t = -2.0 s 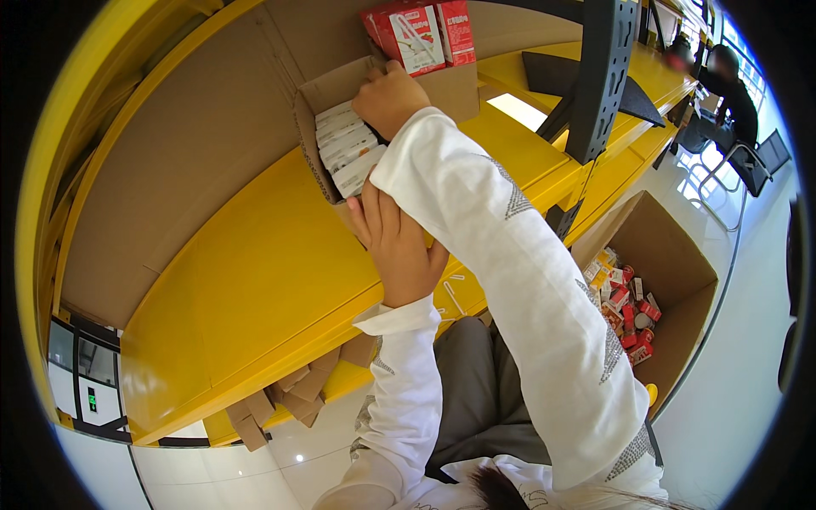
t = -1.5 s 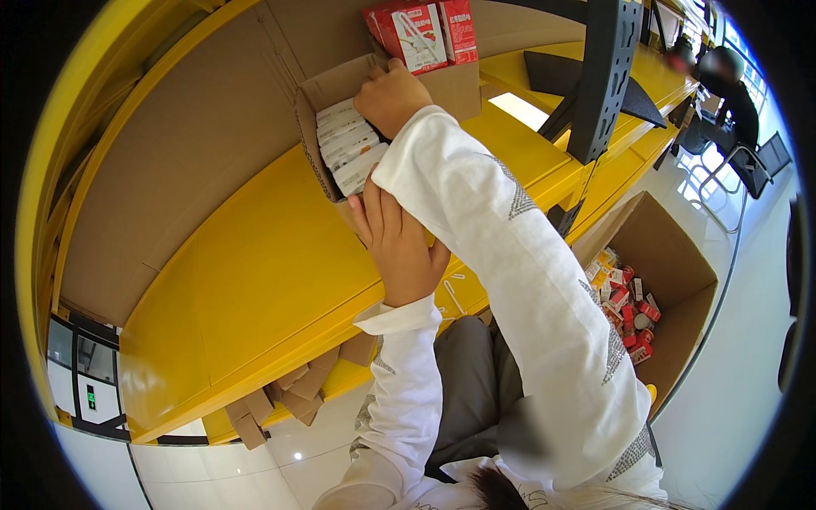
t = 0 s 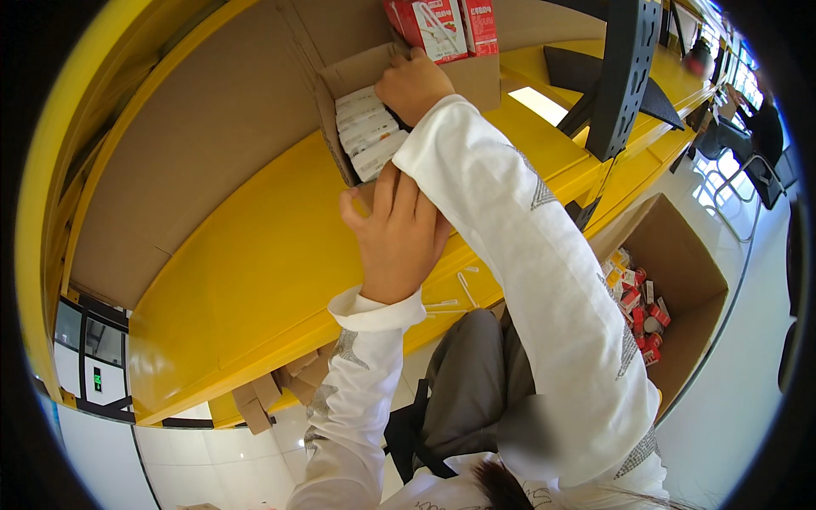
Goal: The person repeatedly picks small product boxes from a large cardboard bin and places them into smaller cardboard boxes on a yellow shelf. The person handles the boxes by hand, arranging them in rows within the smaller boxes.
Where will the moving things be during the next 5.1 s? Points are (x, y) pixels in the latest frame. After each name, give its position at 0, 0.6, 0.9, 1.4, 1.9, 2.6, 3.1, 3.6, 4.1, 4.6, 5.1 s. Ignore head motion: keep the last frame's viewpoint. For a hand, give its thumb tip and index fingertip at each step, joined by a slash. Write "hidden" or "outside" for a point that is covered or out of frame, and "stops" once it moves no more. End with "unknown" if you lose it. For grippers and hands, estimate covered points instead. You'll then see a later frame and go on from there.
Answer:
red and white drink carton: hidden hidden hidden hidden (598, 383) (602, 328) (557, 353) (551, 341) (390, 81) (400, 98) (417, 111)
left hand: (442, 209)/(430, 173) (455, 203)/(430, 161) (434, 187)/(413, 141) (409, 182)/(378, 145) (364, 187)/(316, 165) (449, 185)/(425, 140) (448, 192)/(435, 150) (455, 195)/(441, 151) (457, 196)/(442, 153) (469, 199)/(449, 167) (464, 195)/(448, 158)
right hand: (406, 98)/(404, 99) (395, 98)/(394, 94) (456, 127)/(444, 113) (628, 354)/(627, 355) (581, 402)/(596, 384) (618, 315)/(592, 315) (563, 365)/(570, 326) (553, 346)/(560, 316) (402, 70)/outside (407, 102)/(409, 88) (435, 114)/(413, 102)

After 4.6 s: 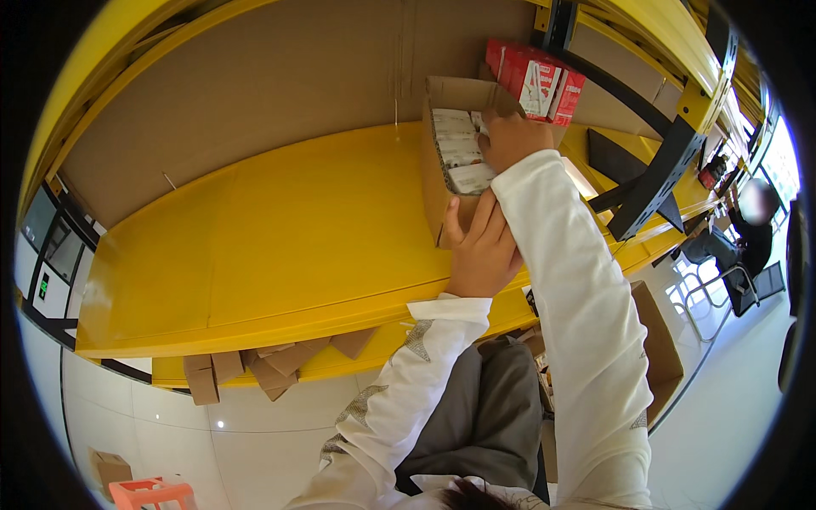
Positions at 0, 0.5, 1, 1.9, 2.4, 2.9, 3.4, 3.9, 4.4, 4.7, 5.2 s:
red and white drink carton: (490, 134) (499, 151) stops
red and white drink carton: hidden hidden hidden hidden hidden hidden (538, 437) (534, 430) (553, 407) (569, 384) (614, 303)
left hand: (521, 239)/(518, 207) (520, 235)/(523, 200) (505, 228)/(519, 203) (497, 220)/(508, 191) (477, 210)/(460, 174) (385, 185)/(343, 171) (368, 175)/(332, 156) (436, 199)/(399, 165) (482, 229)/(468, 191) (498, 227)/(496, 195) (496, 231)/(506, 197)
right hand: (493, 140)/(496, 128) (510, 159)/(496, 141) (492, 176)/(485, 157) (640, 291)/(625, 292) (551, 398)/(552, 401) (557, 404)/(552, 409) (522, 444)/(524, 432) (526, 438)/(530, 429) (532, 436)/(531, 425) (567, 403)/(573, 386) (639, 293)/(633, 261)

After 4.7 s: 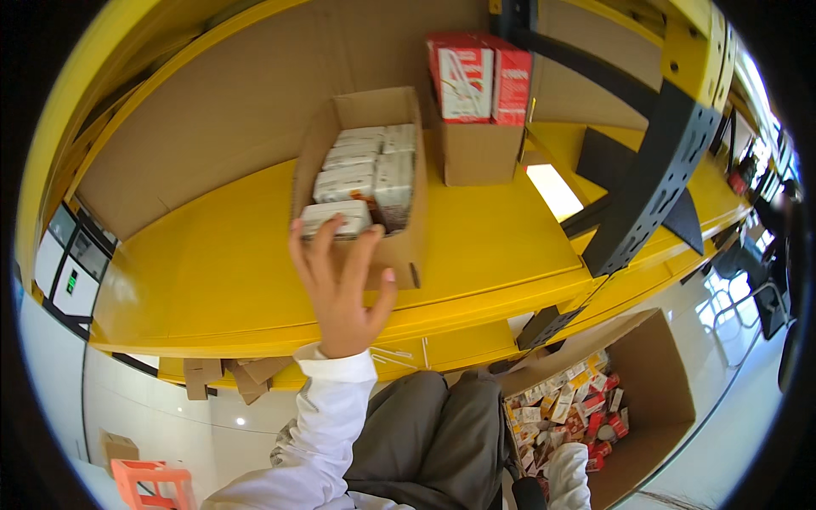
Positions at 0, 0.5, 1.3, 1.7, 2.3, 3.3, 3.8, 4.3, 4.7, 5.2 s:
red and white drink carton: (540, 432) (572, 362) (410, 154) (399, 165) (387, 167) (384, 161) (377, 168) (358, 179) (366, 191) (375, 200)
left hand: (384, 269)/(373, 232) (381, 274)/(379, 236) (399, 277)/(397, 235) (400, 278)/(399, 236) (403, 281)/(405, 241) (415, 286)/(417, 244) (417, 284)/(417, 244) (408, 284)/(416, 245) (406, 283)/(415, 252) (401, 287)/(409, 261)
right hand: (552, 443)/(563, 424) (603, 357)/(607, 306) (379, 112)/(424, 96) (362, 128)/(394, 109) (360, 116)/(390, 94) (364, 102)/(387, 84) (374, 117)/(394, 105) (353, 161)/(380, 136) (376, 196)/(387, 172) (388, 214)/(393, 193)

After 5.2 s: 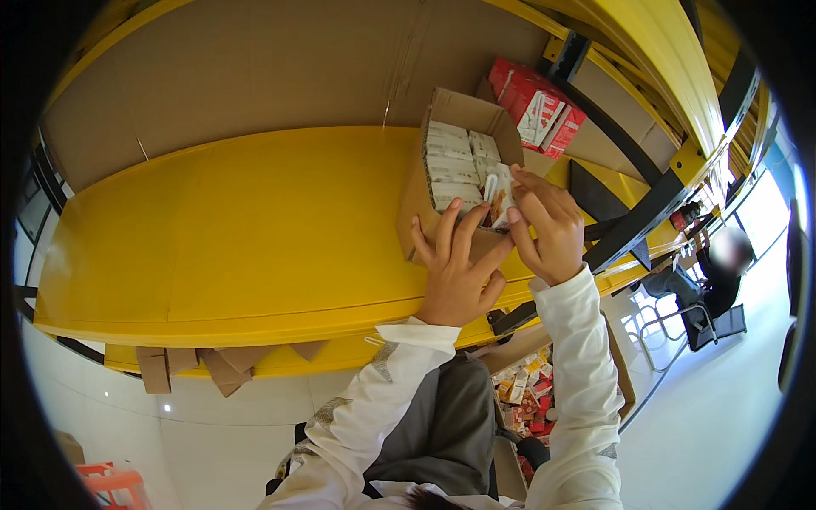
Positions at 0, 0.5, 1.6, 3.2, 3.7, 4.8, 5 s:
small open cardboard box: (459, 178) (459, 178) (458, 190) (463, 193) (459, 188) (463, 200) (463, 200)
left hand: (490, 268)/(509, 248) (480, 270)/(503, 248) (464, 200)/(467, 195) (436, 181)/(423, 130) (422, 170)/(416, 146) (482, 378)/(497, 364) (507, 419)/(507, 412)
right hand: (513, 210)/(519, 195) (510, 225)/(518, 213) (483, 203)/(484, 193) (465, 216)/(475, 187) (503, 194)/(499, 174) (531, 400)/(525, 404) (493, 413)/(496, 419)

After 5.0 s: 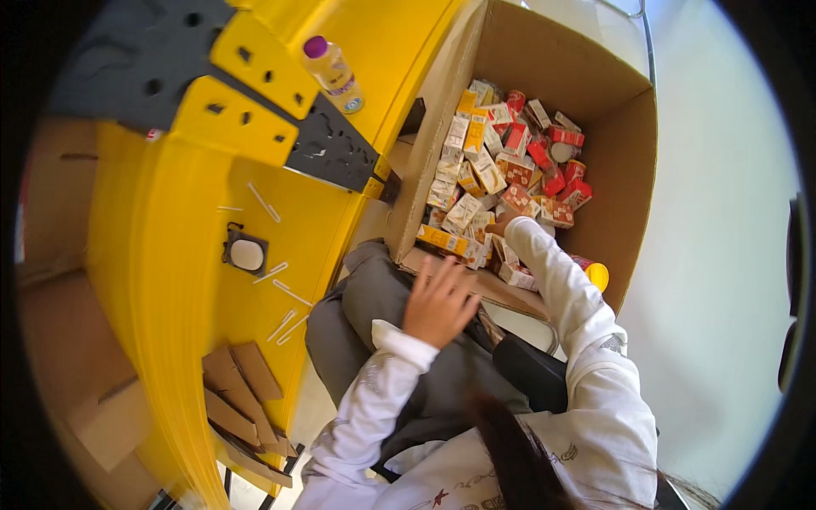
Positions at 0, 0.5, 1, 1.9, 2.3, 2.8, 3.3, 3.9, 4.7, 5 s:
red and white drink carton with straw: hidden hidden hidden (452, 408) (224, 473) hidden hidden hidden hidden hidden
left hand: (475, 296)/(471, 281) (501, 269)/(485, 275) (501, 266)/(489, 267) (392, 432)/(369, 424) outside unknown
right hand: (489, 227)/(503, 222) (473, 247)/(495, 242) (491, 251)/(512, 235) (476, 387)/(374, 295) outside/(186, 370) unknown

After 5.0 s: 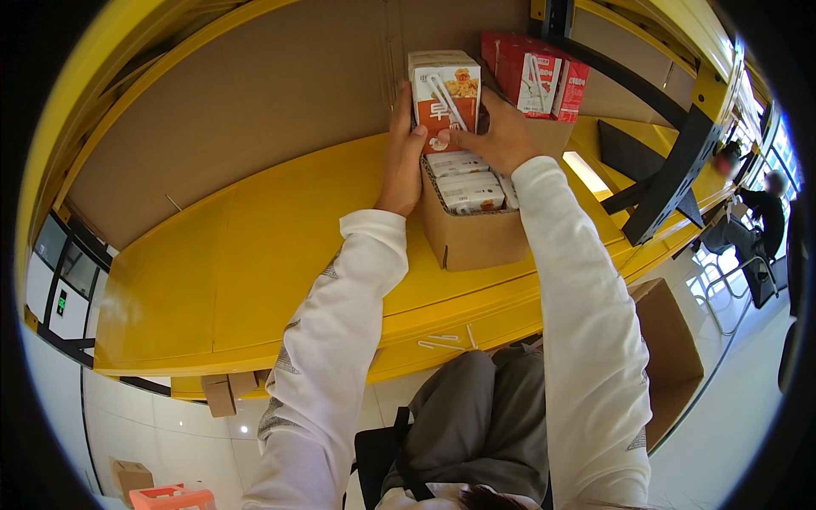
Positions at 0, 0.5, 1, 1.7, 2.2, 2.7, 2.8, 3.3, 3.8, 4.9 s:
left hand: (425, 122)/(411, 88) (418, 136)/(419, 116) (417, 135)/(411, 110) (416, 138)/(416, 116) (415, 136)/(414, 110) (417, 137)/(416, 113) (417, 138)/(415, 114) (386, 130)/(371, 108) (508, 289)/(554, 268) unknown
right hand: (446, 137)/(469, 102) (450, 139)/(477, 100) (461, 116)/(480, 99) (482, 88)/(483, 98) (487, 84)/(486, 97) (474, 86)/(483, 102) (472, 86)/(482, 104) (536, 168)/(533, 156) (616, 390)/(619, 391) (556, 424)/(571, 411)

